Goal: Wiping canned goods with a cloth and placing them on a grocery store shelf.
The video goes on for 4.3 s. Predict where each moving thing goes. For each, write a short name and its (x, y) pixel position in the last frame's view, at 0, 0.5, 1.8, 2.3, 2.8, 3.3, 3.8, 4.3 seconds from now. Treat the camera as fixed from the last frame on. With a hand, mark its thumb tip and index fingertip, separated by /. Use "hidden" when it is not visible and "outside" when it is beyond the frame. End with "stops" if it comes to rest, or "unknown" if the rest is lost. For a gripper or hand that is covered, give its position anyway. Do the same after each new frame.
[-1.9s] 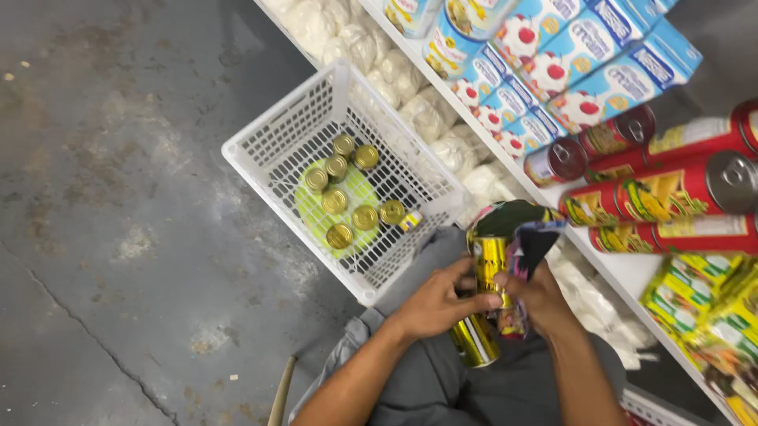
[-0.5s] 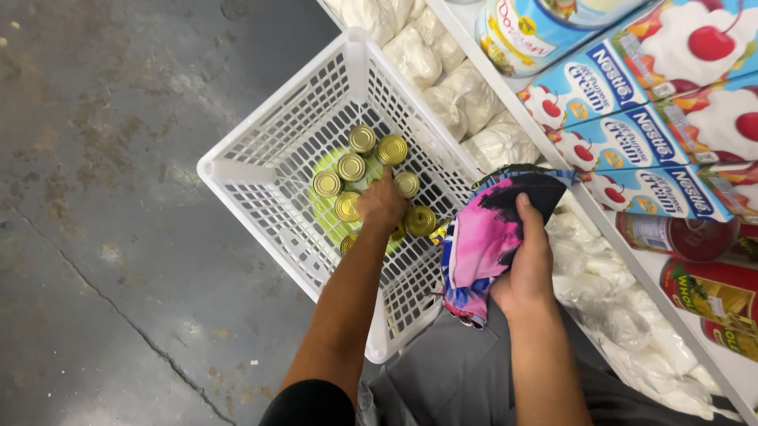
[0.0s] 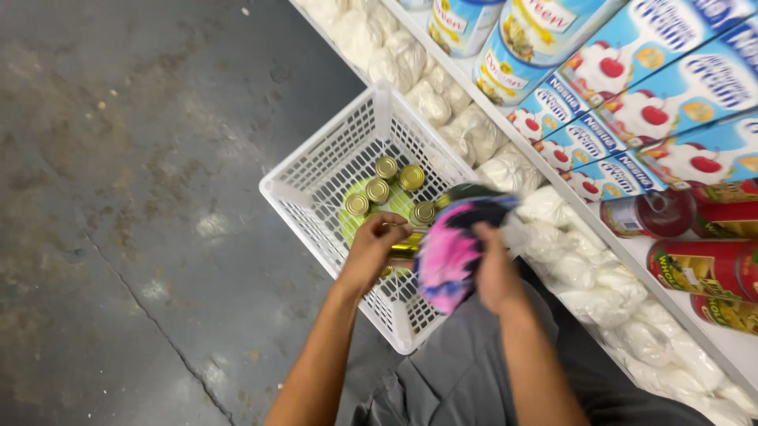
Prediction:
pink, blue and black patterned cloth: (456, 248) (500, 298) (424, 348) (593, 372) (537, 365) (497, 316) (509, 292) (439, 256)
slim gold can: (404, 250) (439, 312) (537, 410) (508, 391) (448, 348) (457, 315) (447, 273) hidden
left hand: (406, 228)/(403, 224) (476, 323)/(442, 279) outside/(521, 383) (525, 421)/(502, 354) (428, 345)/(461, 309) (482, 336)/(451, 280) (456, 299)/(436, 258) (427, 276)/(413, 260)
right hand: (483, 229)/(463, 227) (515, 280)/(494, 264) (547, 361)/(513, 332) (663, 385)/(608, 358) outside/(483, 380) (492, 291)/(479, 281) (542, 285)/(531, 275) (452, 251)/(456, 244)

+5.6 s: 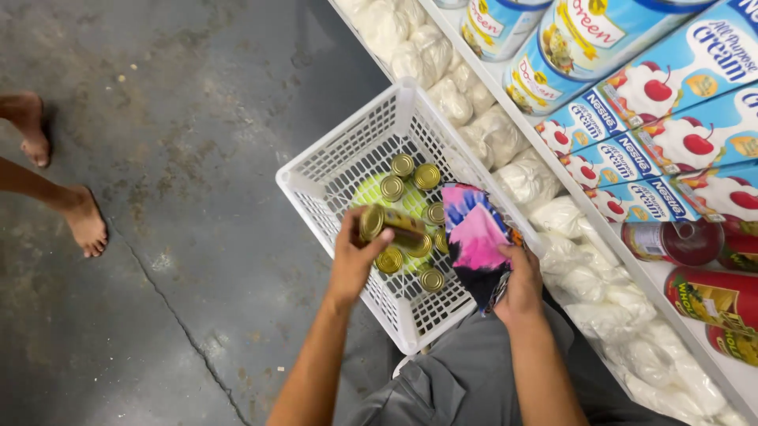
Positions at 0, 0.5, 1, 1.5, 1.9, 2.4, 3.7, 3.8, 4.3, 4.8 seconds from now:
pink, blue and black patterned cloth: (477, 243) (455, 304) (455, 332) (456, 286) (529, 306) (446, 346) (520, 290) (520, 288) (523, 288) (567, 327)
slim gold can: (392, 226) (432, 337) (446, 363) (449, 338) (482, 350) hidden (411, 260) (416, 272) (418, 288) (420, 301)
left hand: (393, 235)/(377, 212) (417, 284)/(452, 320) (406, 312)/(452, 288) (457, 419)/(438, 318) (506, 389)/(470, 312) (429, 314)/(454, 290) (430, 267)/(398, 242) (430, 285)/(403, 257) (418, 303)/(413, 283) (401, 211)/(364, 191)
right hand: (505, 245)/(496, 231) (472, 316)/(455, 280) (462, 376)/(460, 351) (494, 330)/(467, 312) (549, 312)/(534, 311) outside/(444, 361) (557, 281)/(544, 265) (553, 281)/(542, 268) (559, 283)/(544, 265) (624, 327)/(580, 311)

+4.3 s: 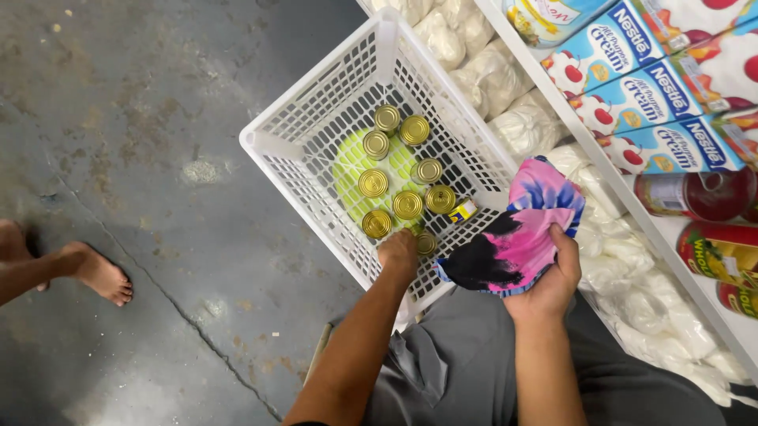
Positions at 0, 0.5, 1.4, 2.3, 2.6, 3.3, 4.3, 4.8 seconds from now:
pink, blue and black patterned cloth: (521, 233) (567, 270) (488, 209) (437, 343) (497, 257) (540, 412) (502, 346) (541, 325)
slim gold can: (414, 240) (420, 256) stops
slim gold can: (375, 144) (374, 138) (411, 247) (403, 412) outside outside outside outside
left hand: (410, 256)/(404, 237) (387, 160)/(346, 140) (389, 217)/(419, 206) (410, 275)/(416, 242) (492, 400)/(471, 289) (493, 325)/(514, 312) (584, 392)/(551, 311) (548, 375)/(514, 315)
right hand: (560, 225)/(544, 208) (626, 267)/(581, 253) (520, 240)/(505, 199) (455, 381)/(448, 353) (528, 300)/(502, 260) outside/(564, 405) (553, 306)/(518, 268) (543, 327)/(532, 285)

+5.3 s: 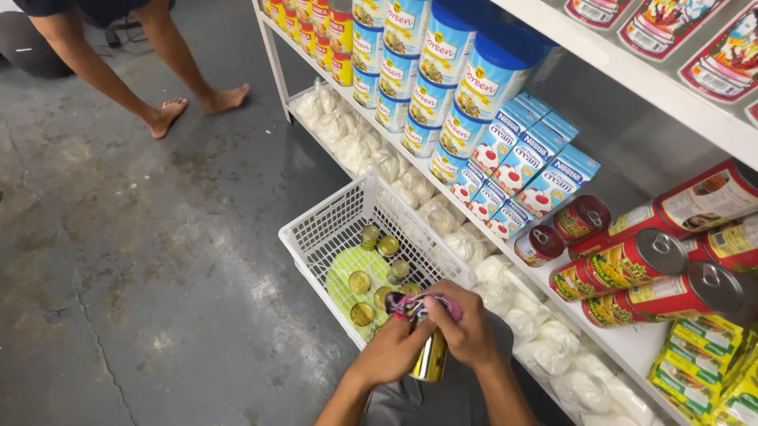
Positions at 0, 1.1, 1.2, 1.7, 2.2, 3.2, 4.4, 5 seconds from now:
pink, blue and black patterned cloth: (424, 308) (451, 338) (452, 345) (449, 343) (453, 391) (457, 316) (451, 287) (478, 303)
slim gold can: (429, 353) (420, 325) (418, 325) (417, 317) (443, 325) (451, 325) (428, 301) (448, 301)
left hand: (431, 320)/(431, 328) (443, 349)/(416, 295) (439, 350)/(416, 293) (441, 339)/(413, 287) (459, 349)/(439, 297) (463, 345)/(448, 299) (433, 310)/(418, 281) (460, 315)/(434, 279)
right hand: (430, 300)/(428, 305) (449, 330)/(447, 312) (445, 331)/(445, 312) (446, 316)/(447, 294) (452, 332)/(440, 312) (460, 327)/(464, 285) (444, 322)/(445, 304) (473, 333)/(474, 315)

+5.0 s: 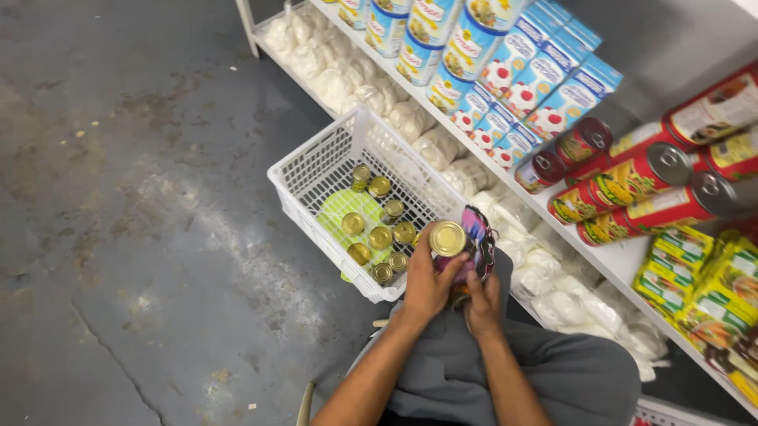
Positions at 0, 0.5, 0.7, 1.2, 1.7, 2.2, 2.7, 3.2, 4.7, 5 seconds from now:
pink, blue and black patterned cloth: (476, 243) (429, 252) (448, 240) (438, 245) (449, 256) (461, 252) (463, 257) (479, 270) (428, 255) (421, 246)
slim gold can: (448, 243) (450, 252) (424, 231) (420, 267) (426, 271) (428, 260) (429, 237) (436, 242) (352, 235) (356, 220)
left hand: (464, 255)/(435, 220) (457, 270)/(440, 229) (439, 244)/(413, 215) (434, 246)/(426, 252) (440, 243)/(436, 238) (434, 231)/(439, 229) (454, 244)/(447, 236) (462, 254)/(445, 235) (359, 251)/(342, 231) (361, 237)/(348, 218)
right hand: (473, 272)/(471, 254) (448, 252)/(439, 228) (457, 233)/(457, 204) (439, 226)/(437, 226) (445, 231)/(449, 233) (450, 223)/(454, 224) (456, 230)/(459, 220) (464, 237)/(461, 235) (454, 221)/(435, 222) (448, 214)/(433, 217)

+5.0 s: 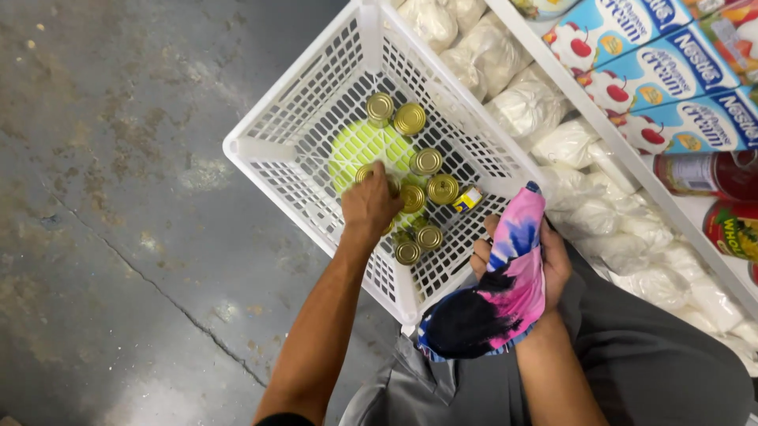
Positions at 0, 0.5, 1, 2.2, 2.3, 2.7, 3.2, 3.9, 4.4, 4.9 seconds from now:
pink, blue and black patterned cloth: (491, 284) (493, 282) (505, 275) (480, 319) (497, 311) (489, 321) (485, 325) (487, 334) (503, 316) (515, 315)
slim gold can: (388, 189) (396, 157) (409, 154) stops
slim gold can: (379, 109) (379, 109) (374, 110) (461, 316) (472, 322) (485, 345) (482, 337) (482, 344) (486, 340) (495, 355)
left hand: (400, 202)/(378, 174) (406, 166)/(382, 141) (386, 124)/(359, 100) (434, 275)/(420, 250) (441, 274)/(436, 258) (458, 294)/(436, 272) (456, 288)/(435, 267) (454, 287)/(435, 264) (450, 283)/(432, 261) (462, 294)/(449, 264)
right hand: (547, 222)/(516, 231) (550, 221)/(516, 218) (568, 217)/(536, 231) (461, 315)/(485, 272) (475, 317)/(503, 276) (472, 310)/(494, 283) (474, 313)/(496, 283) (477, 323)/(492, 298) (480, 320)/(508, 282) (490, 322)/(529, 299)

